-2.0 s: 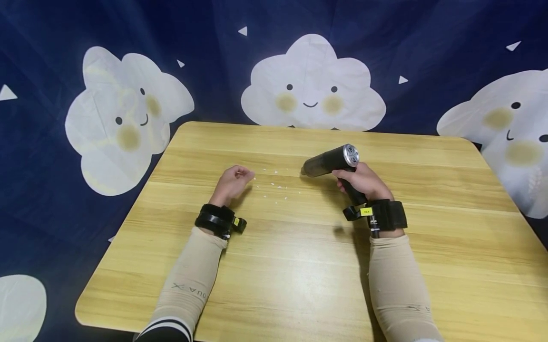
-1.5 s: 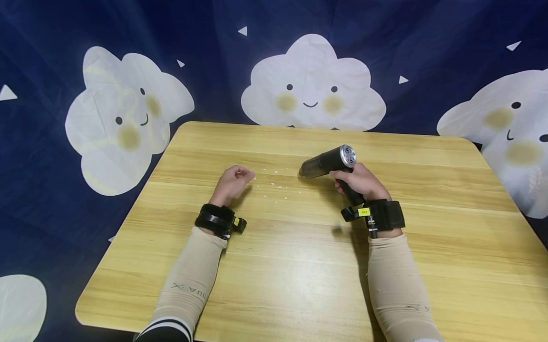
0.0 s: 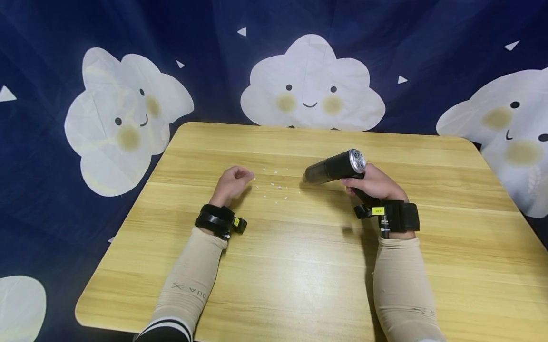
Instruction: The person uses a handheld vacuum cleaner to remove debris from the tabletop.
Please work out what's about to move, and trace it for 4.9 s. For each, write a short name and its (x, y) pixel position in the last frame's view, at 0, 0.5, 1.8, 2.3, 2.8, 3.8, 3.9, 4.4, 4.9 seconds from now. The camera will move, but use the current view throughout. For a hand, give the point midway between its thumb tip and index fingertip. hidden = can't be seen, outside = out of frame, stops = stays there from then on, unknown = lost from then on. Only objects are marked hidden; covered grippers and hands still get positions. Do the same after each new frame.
black handheld vacuum cleaner: (339, 168) (338, 172) (330, 176) (329, 175) (323, 174) (316, 174) stops
right hand: (341, 180) (341, 183) (335, 190) (334, 190) (329, 189) (320, 188) stops

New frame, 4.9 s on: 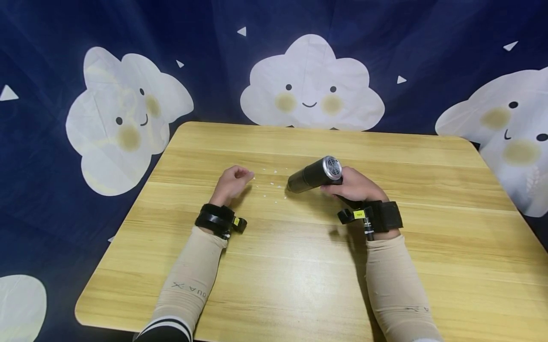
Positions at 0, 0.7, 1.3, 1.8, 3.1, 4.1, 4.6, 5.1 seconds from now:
black handheld vacuum cleaner: (317, 175) (315, 178) (315, 178) (313, 179) (307, 181) (309, 173) (309, 173) (315, 167)
right hand: (322, 190) (320, 192) (320, 192) (318, 193) (310, 193) (309, 182) (309, 183) (314, 177)

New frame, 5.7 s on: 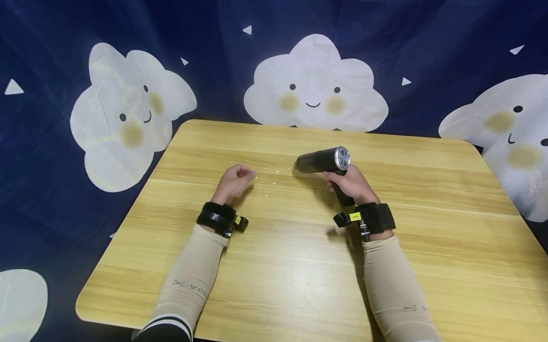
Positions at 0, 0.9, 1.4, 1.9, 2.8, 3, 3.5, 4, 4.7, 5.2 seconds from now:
black handheld vacuum cleaner: (326, 162) (321, 164) (321, 164) (317, 165) (312, 167) (312, 167) (312, 167) (312, 168) (309, 170) (308, 171)
right hand: (323, 172) (317, 170) (317, 171) (314, 170) (309, 174) (309, 174) (309, 175) stops

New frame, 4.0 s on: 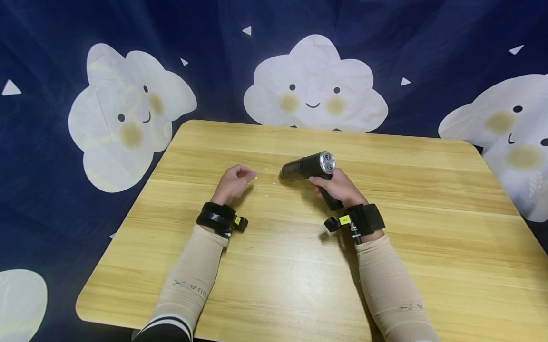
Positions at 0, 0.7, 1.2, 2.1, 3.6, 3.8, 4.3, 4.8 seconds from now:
black handheld vacuum cleaner: (312, 168) (309, 170) (308, 171) (302, 176) (296, 176) (294, 175) (291, 176) (288, 177)
right hand: (309, 175) (308, 178) (306, 178) (303, 185) (297, 187) (295, 186) (290, 184) (289, 186)

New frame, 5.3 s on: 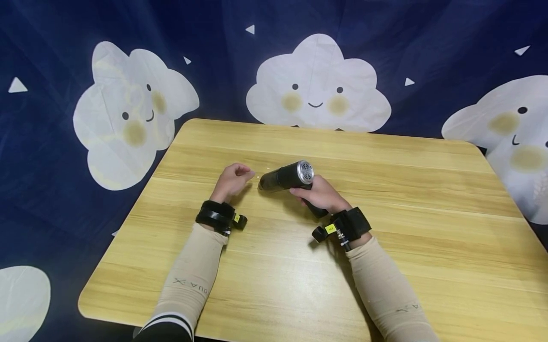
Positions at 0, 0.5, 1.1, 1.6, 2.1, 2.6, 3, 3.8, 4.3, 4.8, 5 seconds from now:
black handheld vacuum cleaner: (289, 177) (293, 170) (285, 166) (285, 167) (285, 167) (288, 164) (297, 161) stops
right hand: (289, 186) (291, 182) (284, 178) (282, 178) (283, 180) (285, 176) (293, 171) (293, 171) (292, 173) (292, 171) (293, 167)

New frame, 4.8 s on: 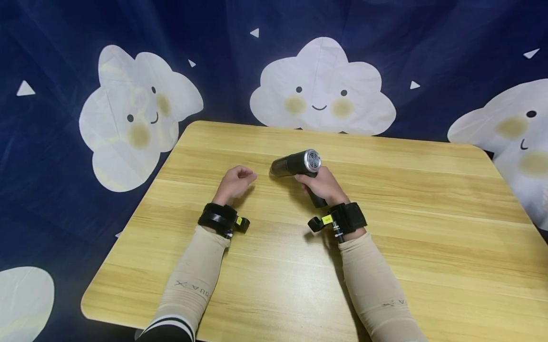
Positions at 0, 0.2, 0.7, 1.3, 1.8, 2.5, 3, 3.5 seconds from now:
black handheld vacuum cleaner: (299, 165) (301, 164) (303, 164) (302, 164) (309, 160) (335, 162) (346, 171) hidden
right hand: (295, 174) (296, 170) (298, 168) (297, 169) (303, 169) (327, 171) (344, 180) unknown

